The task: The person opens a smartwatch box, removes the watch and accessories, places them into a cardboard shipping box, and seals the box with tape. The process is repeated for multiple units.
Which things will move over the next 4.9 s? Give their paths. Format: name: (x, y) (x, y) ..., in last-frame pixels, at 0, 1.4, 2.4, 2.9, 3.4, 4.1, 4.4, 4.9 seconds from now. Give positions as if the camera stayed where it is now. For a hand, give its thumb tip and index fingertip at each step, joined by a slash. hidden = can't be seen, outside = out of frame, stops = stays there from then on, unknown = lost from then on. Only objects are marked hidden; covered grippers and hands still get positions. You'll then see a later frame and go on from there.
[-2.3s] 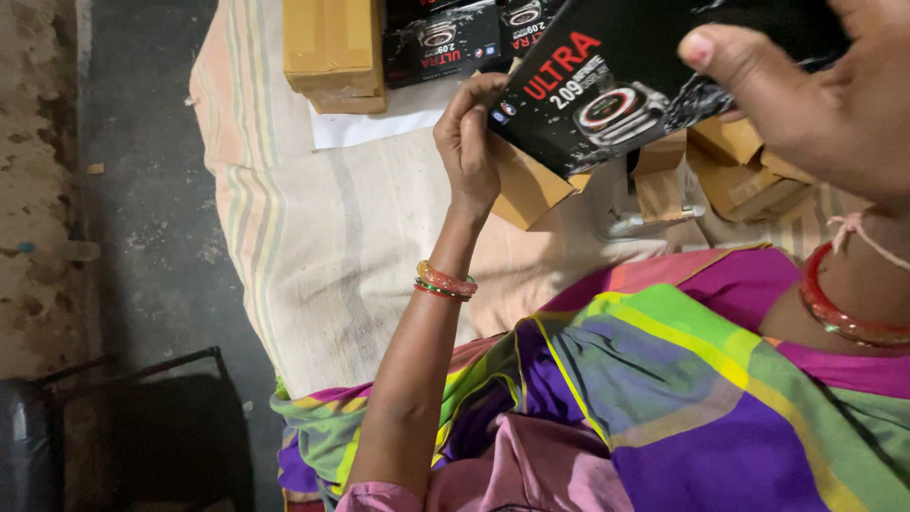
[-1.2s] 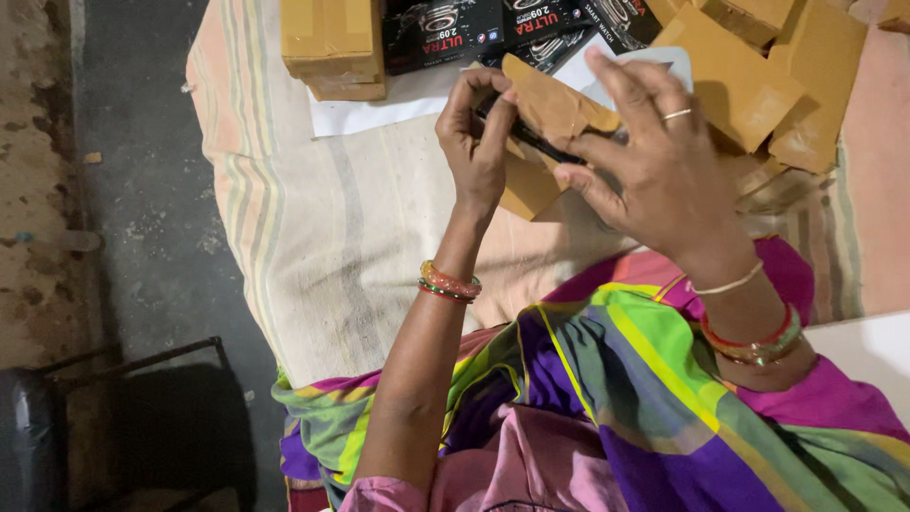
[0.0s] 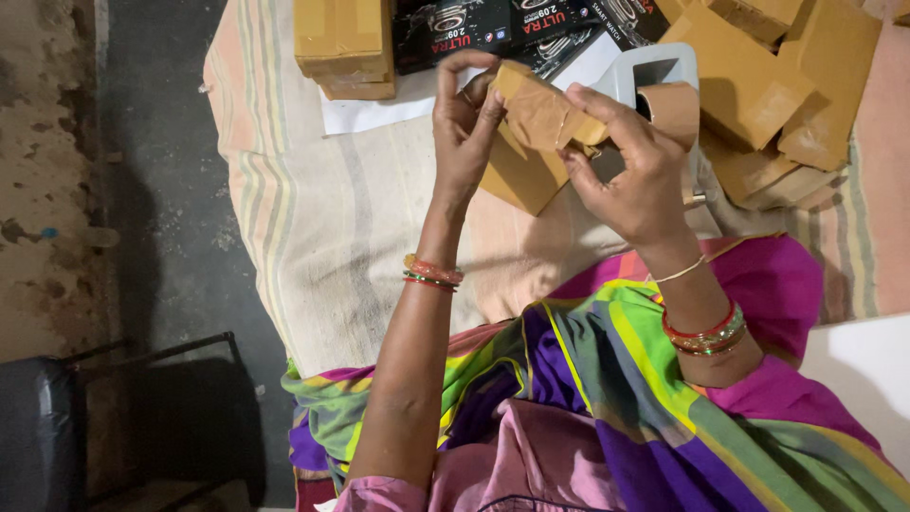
brown cardboard shipping box: (532, 142) (527, 138) (492, 158) (478, 164) (487, 159) (485, 156) (486, 159) (484, 164)
left hand: (501, 88)/(495, 58) (547, 93)/(531, 11) (426, 180)/(404, 174) (516, 168)/(520, 117) (556, 160)/(541, 113) (555, 172)/(545, 133) (556, 173)/(544, 136) (555, 175)/(539, 123)
right hand: (568, 148)/(577, 92) (562, 100)/(597, 74) (555, 159)/(558, 120) (535, 167)/(534, 119) (560, 196)/(557, 178) (684, 163)/(683, 177) (688, 204)/(690, 225) (661, 229)/(672, 232)

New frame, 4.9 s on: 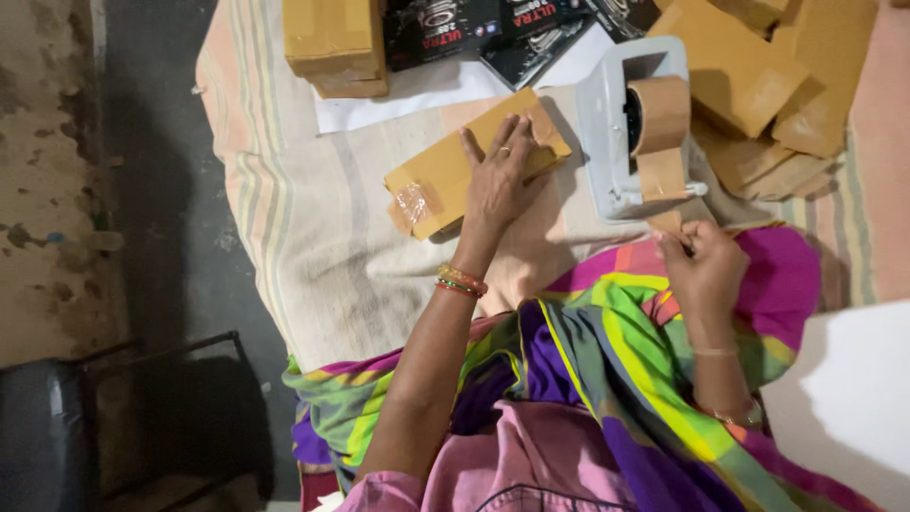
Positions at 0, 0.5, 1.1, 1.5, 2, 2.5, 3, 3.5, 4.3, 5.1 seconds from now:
brown cardboard shipping box: (476, 164) (474, 160) (473, 160) (474, 162) (475, 158) (484, 153) (485, 149) (502, 133) (487, 169) (481, 180)
strip of brown tape: (668, 225) (515, 137) (504, 121) (507, 123) (511, 126) (516, 129) (522, 125) (494, 147) (441, 190) (441, 190)
left hand: (548, 173)/(530, 121) (547, 176)/(530, 127) (540, 182)/(524, 117) (534, 171)/(526, 120) (526, 169)/(503, 108) (515, 206)/(454, 120) (491, 222)/(468, 113) (484, 180)/(498, 164) (521, 221)/(497, 235) (562, 206)/(528, 113)
right hand: (657, 227)/(668, 229) (548, 148)/(558, 144) (544, 127)/(574, 99) (541, 149)/(556, 98) (523, 168)/(535, 121) (546, 184)/(551, 141) (560, 160)/(543, 113) (525, 146)/(544, 93) (590, 173)/(592, 144) (563, 189)/(591, 137)

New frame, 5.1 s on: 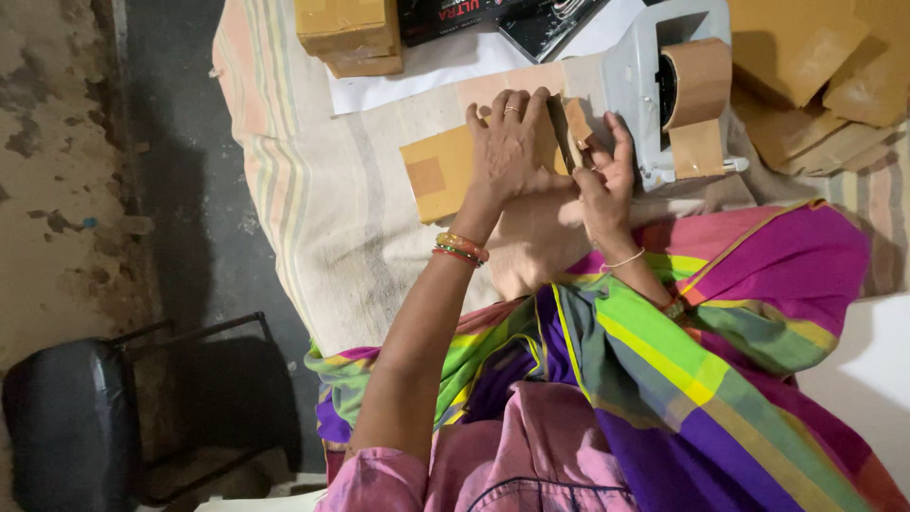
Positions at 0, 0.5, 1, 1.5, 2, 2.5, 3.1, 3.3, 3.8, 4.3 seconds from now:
strip of brown tape: hidden hidden hidden hidden hidden hidden hidden (703, 196) (699, 188) (581, 156)
left hand: (574, 186)/(540, 87) (572, 186)/(543, 94) (551, 158)/(550, 69) (516, 186)/(521, 139) (516, 187)/(515, 156) (527, 191)/(517, 148) (538, 190)/(518, 152) stops
right hand: (577, 169)/(608, 113) (569, 158)/(589, 123) (551, 171)/(555, 137) (519, 185)/(525, 136) (520, 180)/(522, 123) (573, 184)/(572, 173) (718, 154)/(720, 149) (724, 191)/(728, 207) (685, 202)/(698, 207) (581, 170)/(587, 165)

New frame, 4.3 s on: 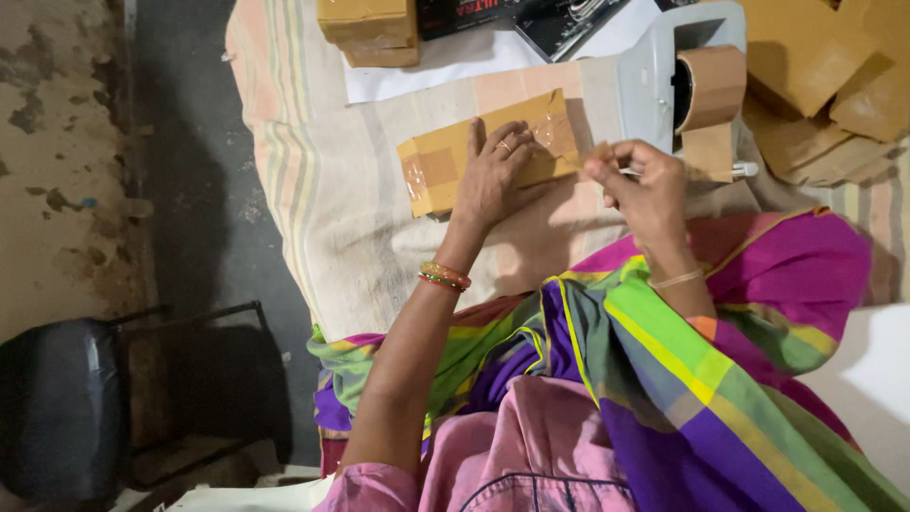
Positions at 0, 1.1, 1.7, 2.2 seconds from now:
strip of brown tape: (590, 158) (558, 137) (558, 140) hidden
left hand: (547, 188)/(532, 149) (539, 187)/(529, 146) (535, 182)/(539, 131) (536, 179)/(532, 142)
right hand: (591, 172)/(597, 167) (546, 173)/(562, 140) (541, 203)/(542, 179) (541, 158)/(535, 122)

